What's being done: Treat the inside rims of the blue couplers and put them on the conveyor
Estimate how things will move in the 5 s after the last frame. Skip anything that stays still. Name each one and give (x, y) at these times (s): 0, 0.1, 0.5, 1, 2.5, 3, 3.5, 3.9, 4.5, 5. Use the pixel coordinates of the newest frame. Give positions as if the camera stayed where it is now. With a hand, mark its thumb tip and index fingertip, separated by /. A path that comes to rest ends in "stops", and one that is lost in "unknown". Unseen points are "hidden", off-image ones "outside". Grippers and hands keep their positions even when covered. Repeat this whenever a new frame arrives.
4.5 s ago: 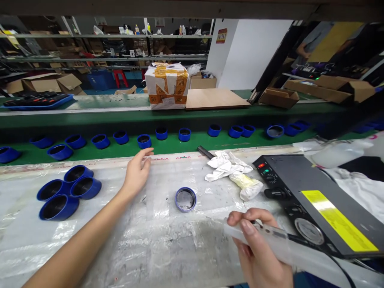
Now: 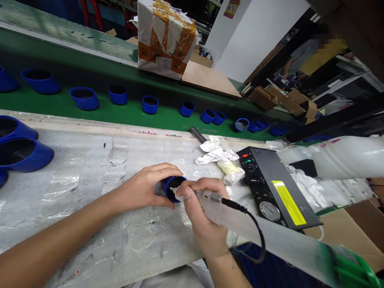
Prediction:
glue dispenser syringe: (273, 237) (273, 236) (276, 230) (290, 236) hidden hidden (270, 218) (285, 218) (294, 227) (298, 235)
blue coupler: (173, 189) (173, 189) (174, 189) (176, 189) outside outside outside outside outside hidden
blue coupler: (40, 80) (40, 80) (40, 80) (40, 80) (40, 80) (23, 37) (175, 188) stops
left hand: (176, 203)/(185, 181) (176, 203)/(185, 181) (176, 206)/(185, 180) (177, 206)/(186, 179) (18, 65)/outside (67, 57)/(59, 73) (183, 208)/(188, 177) (180, 202)/(189, 176) stops
right hand: (183, 188)/(192, 190) (184, 187)/(193, 189) (192, 180)/(201, 183) (204, 180)/(214, 184) unknown

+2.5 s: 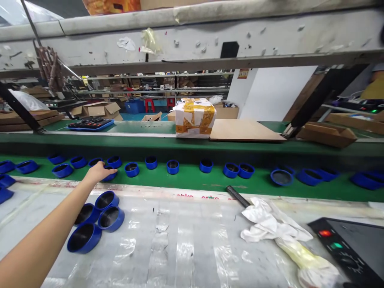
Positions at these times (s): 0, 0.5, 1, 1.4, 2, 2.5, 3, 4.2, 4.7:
blue coupler: (115, 162) (129, 151) (222, 276) (223, 277) (225, 279) (225, 279) (225, 278) (225, 282) (225, 285)
left hand: (124, 164)/(111, 171) (144, 160)/(139, 167) outside/(234, 260) outside/(235, 260) outside/(238, 263) outside/(238, 262) outside/(237, 260) outside/(239, 265) outside/(240, 270)

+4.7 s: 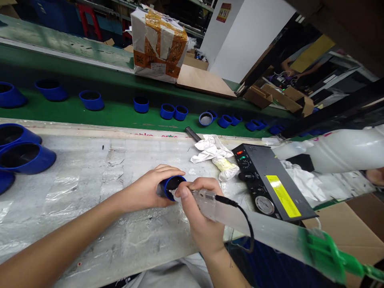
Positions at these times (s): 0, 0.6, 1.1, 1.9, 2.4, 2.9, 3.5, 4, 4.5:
glue dispenser syringe: (261, 226) (262, 218) (275, 220) hidden hidden (240, 200) (258, 216) (266, 222) (272, 232)
blue coupler: (173, 188) (173, 189) (174, 189) (13, 86) outside stops
blue coupler: (8, 94) (8, 94) (8, 94) (8, 94) outside (140, 162) (170, 192) stops
left hand: (177, 201)/(186, 178) (178, 202)/(190, 180) (178, 201)/(189, 180) (49, 101)/(22, 85) outside (140, 176)/(146, 159) (169, 203)/(179, 177) (169, 202)/(178, 177) (166, 201)/(179, 178)
right hand: (181, 188)/(189, 189) (187, 178)/(196, 181) (197, 175)/(206, 177) unknown

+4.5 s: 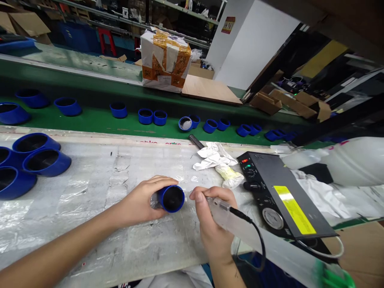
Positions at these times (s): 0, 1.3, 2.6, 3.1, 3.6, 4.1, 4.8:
glue dispenser syringe: (270, 246) (272, 283) (257, 255) (259, 242) (270, 237) (266, 245) (276, 248)
right hand: (198, 193)/(205, 196) (194, 216)/(200, 222) (176, 206)/(183, 207) (182, 196)/(188, 198) (194, 189)/(202, 194) (186, 194)/(194, 197) (197, 192)/(205, 196)

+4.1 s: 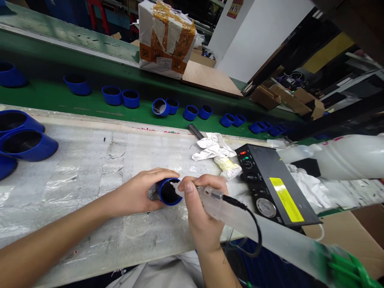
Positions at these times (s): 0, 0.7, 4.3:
glue dispenser syringe: (273, 234) (283, 236) (259, 224)
blue coupler: (170, 191) (170, 191) outside
blue coupler: (9, 75) hidden (163, 169)
left hand: (170, 201)/(182, 180) (168, 200)/(182, 179) (154, 183)/(167, 154)
right hand: (187, 183)/(196, 186) (199, 181)/(208, 184) (224, 197)/(224, 199)

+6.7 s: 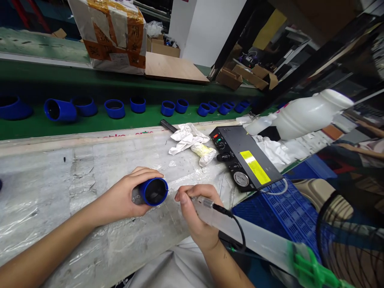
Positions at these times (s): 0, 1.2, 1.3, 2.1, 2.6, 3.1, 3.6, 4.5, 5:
glue dispenser syringe: (252, 238) (240, 253) (238, 250) (233, 235) (234, 228) (234, 218) (241, 219) hidden hidden
blue coupler: (154, 191) (153, 192) (153, 192) (153, 194) (151, 194) (151, 194) (153, 192) hidden outside
left hand: (150, 201)/(164, 180) (150, 202)/(165, 182) (149, 201)/(164, 183) (151, 203)/(165, 185) (149, 202)/(165, 186) (151, 202)/(166, 186) (152, 203)/(166, 182) outside outside
right hand: (181, 194)/(189, 198) (164, 212)/(171, 214) (163, 210)/(170, 212) (155, 203)/(164, 201) (156, 195)/(165, 194) (163, 185)/(171, 185) (174, 181)/(182, 183) unknown

